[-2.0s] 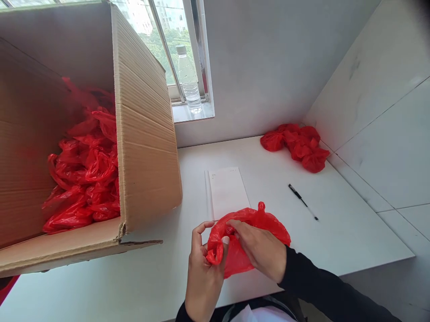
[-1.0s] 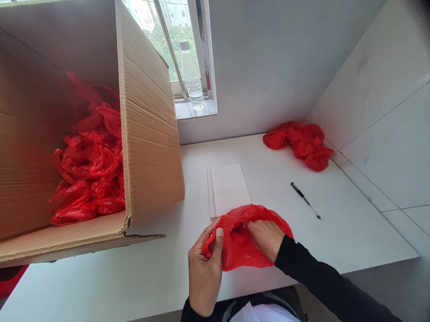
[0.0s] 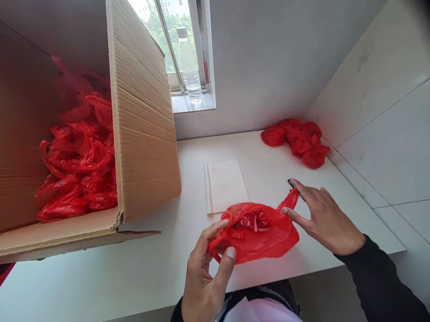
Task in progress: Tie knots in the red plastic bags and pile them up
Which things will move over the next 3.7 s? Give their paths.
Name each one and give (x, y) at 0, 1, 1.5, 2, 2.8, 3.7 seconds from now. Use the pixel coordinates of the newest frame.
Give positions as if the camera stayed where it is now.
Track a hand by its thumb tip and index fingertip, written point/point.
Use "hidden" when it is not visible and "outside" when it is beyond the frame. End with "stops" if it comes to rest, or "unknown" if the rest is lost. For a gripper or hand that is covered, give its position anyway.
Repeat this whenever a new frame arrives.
red plastic bag with packets: (255, 233) (240, 240) (244, 222) (241, 259) (238, 252) (236, 242)
left hand: (230, 248)/(225, 224) (199, 236)/(220, 253) (253, 224)/(251, 218) (230, 244)/(240, 238) (220, 231)/(231, 219) (233, 253)/(235, 231)

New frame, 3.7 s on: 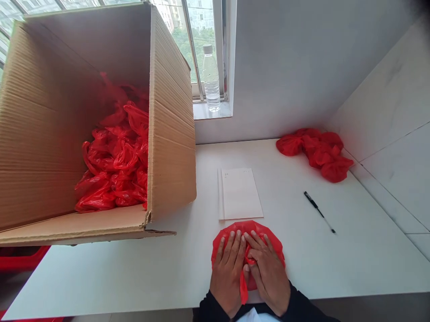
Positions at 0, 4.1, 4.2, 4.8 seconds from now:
red plastic bag with packets: (318, 155) (289, 162) (273, 186) (259, 243)
right hand: (249, 265)/(243, 259) (303, 156)/(300, 159) (295, 177)/(289, 179) (264, 235)/(260, 237)

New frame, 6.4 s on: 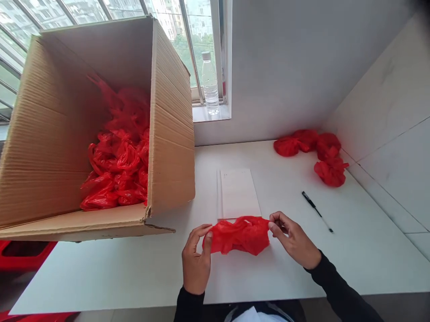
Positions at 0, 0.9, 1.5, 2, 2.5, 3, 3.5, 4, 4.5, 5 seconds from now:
red plastic bag with packets: (239, 235) (241, 233) (233, 239) (240, 246) (233, 239) (240, 244) (252, 245) (248, 245) (256, 246) (246, 262)
left hand: (216, 236)/(219, 228) (206, 232)/(209, 224) (216, 238)/(211, 237) (222, 248)/(221, 236) (204, 229)/(210, 216) (222, 233)/(231, 238) (233, 238)/(237, 231) (228, 244)/(224, 229) (220, 253)/(228, 246) (278, 294)/(280, 271)
right hand: (268, 225)/(268, 230) (278, 227)/(277, 227) (247, 249)/(244, 254) (251, 245)/(247, 220) unknown

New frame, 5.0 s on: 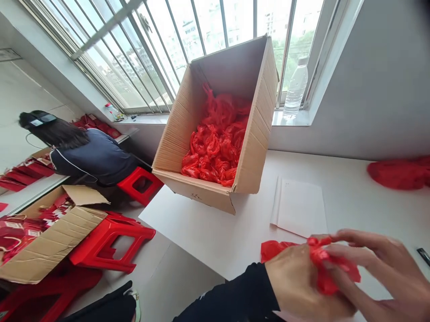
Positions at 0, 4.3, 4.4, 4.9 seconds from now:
left hand: (357, 313)/(366, 294) (177, 289)/(187, 286) (200, 315)/(206, 313) unknown

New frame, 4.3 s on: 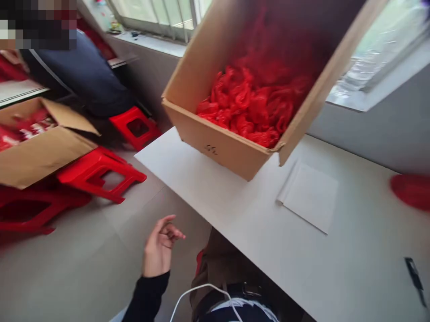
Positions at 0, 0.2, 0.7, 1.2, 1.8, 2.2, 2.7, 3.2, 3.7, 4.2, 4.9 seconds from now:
red plastic bag with packets: hidden hidden hidden hidden (337, 228) (321, 218) (312, 213) (316, 222) (315, 228) (321, 225) (319, 214)
left hand: (164, 230)/(174, 230) (179, 253)/(185, 253) unknown

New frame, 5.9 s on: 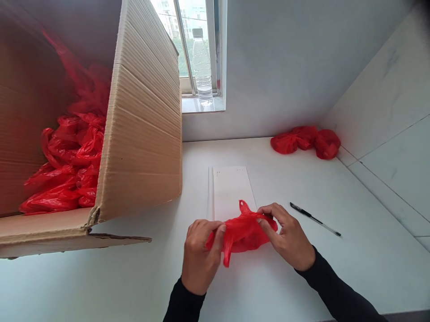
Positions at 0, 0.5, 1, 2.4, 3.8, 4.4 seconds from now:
red plastic bag with packets: (242, 233) (240, 232) (234, 240) (239, 237) (224, 250) (229, 247)
left hand: (219, 229)/(221, 224) (208, 222)/(207, 217) (201, 250)/(194, 228) (185, 231)/(181, 232) (192, 232)/(194, 223) (185, 240)/(188, 225)
right hand: (264, 217)/(261, 215) (281, 213)/(278, 222) (278, 225)/(270, 229) (292, 228)/(283, 222) (242, 248)/(238, 246) (253, 263)/(249, 259)

